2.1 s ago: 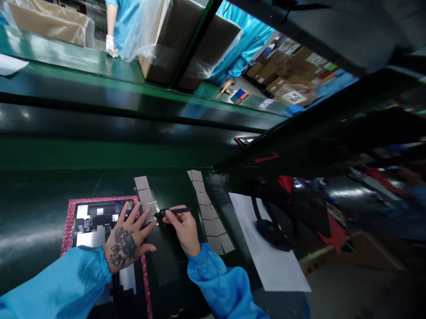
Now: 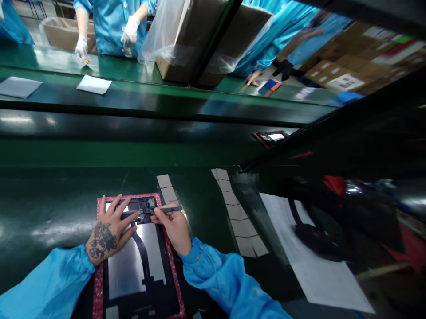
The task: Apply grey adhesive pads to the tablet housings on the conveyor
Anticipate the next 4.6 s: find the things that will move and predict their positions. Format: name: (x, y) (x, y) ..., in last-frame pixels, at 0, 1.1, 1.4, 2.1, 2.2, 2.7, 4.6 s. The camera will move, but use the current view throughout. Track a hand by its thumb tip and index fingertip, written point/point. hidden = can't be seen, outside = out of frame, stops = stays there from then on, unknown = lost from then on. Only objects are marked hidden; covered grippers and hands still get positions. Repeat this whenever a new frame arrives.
black tweezers: (166, 210) (190, 205) (192, 204) (162, 203) (155, 204) (151, 207) (165, 239)
small grey adhesive pad: hidden hidden (175, 208) (140, 215) (136, 211) (132, 214) (141, 206)
left hand: (133, 225)/(140, 212) (173, 239)/(175, 215) (174, 240)/(175, 215) (118, 219)/(121, 204) (119, 222)/(121, 205) (122, 224)/(123, 207) unknown
right hand: (155, 208)/(159, 211) (186, 204)/(187, 204) (187, 204)/(189, 205) (154, 201)/(156, 203) (145, 202)/(149, 204) (140, 204)/(146, 207) (154, 244)/(157, 237)

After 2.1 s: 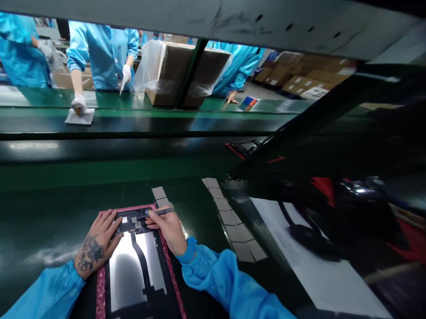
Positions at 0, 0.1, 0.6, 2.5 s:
black tweezers: (158, 213) (152, 214) (149, 217) (163, 247)
right hand: (150, 210)/(154, 213) (143, 212)/(148, 215) (139, 215)/(145, 218) (153, 252)/(156, 246)

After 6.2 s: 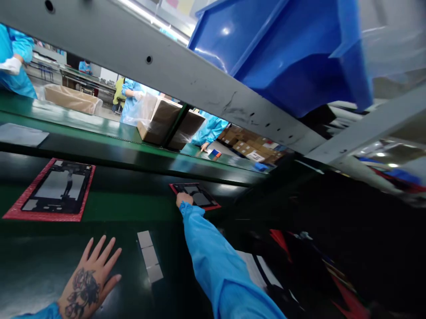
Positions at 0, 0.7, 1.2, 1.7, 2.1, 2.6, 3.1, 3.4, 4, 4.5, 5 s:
black tablet housing on red bubble wrap: hidden (126, 198) (121, 198) (117, 198) (106, 211) outside outside outside stops
black tweezers: hidden hidden hidden hidden hidden hidden (193, 269) (188, 266) (186, 264) (199, 275) (169, 277)
small grey adhesive pad: hidden hidden hidden hidden hidden hidden hidden hidden hidden (173, 266) (141, 289)
left hand: (119, 277)/(123, 251) (119, 277)/(122, 253) (119, 277)/(122, 253) (118, 278)/(122, 254) (99, 246)/(114, 245) outside outside outside/(161, 284) outside/(164, 282) outside/(166, 280) (95, 276)/(99, 261)

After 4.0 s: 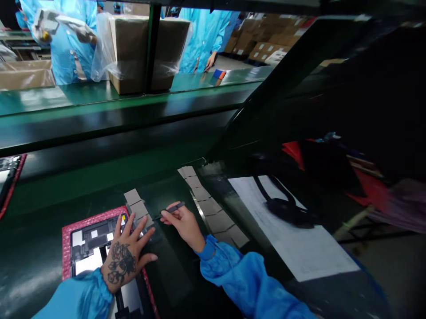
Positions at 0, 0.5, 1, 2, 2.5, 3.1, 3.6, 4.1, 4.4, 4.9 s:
black tweezers: (170, 210) (180, 216) (148, 228) (134, 234) (134, 231) (164, 207) (163, 212) (176, 214) (139, 218) (120, 237)
small grey adhesive pad: hidden (156, 216) (124, 244) (110, 249) (112, 245) hidden hidden hidden hidden hidden
small grey adhesive pad: hidden hidden hidden hidden hidden hidden (148, 221) (152, 215) (115, 231) (100, 249)
left hand: (156, 257)/(155, 229) (157, 256)/(154, 228) (85, 246)/(91, 233) (105, 260)/(104, 239) (102, 258)/(108, 243) (104, 256)/(112, 239) (150, 253)/(152, 228) (151, 255)/(154, 230) (92, 253)/(98, 234) (90, 268)/(93, 247)
right hand: (162, 212)/(167, 210) (170, 216)/(174, 214) (139, 229)/(146, 228) (121, 236)/(131, 235) (121, 233)/(130, 232) (152, 210)/(159, 207) (156, 213)/(161, 211) (165, 211)/(170, 211) (127, 218)/(137, 218) (105, 238)/(116, 237)

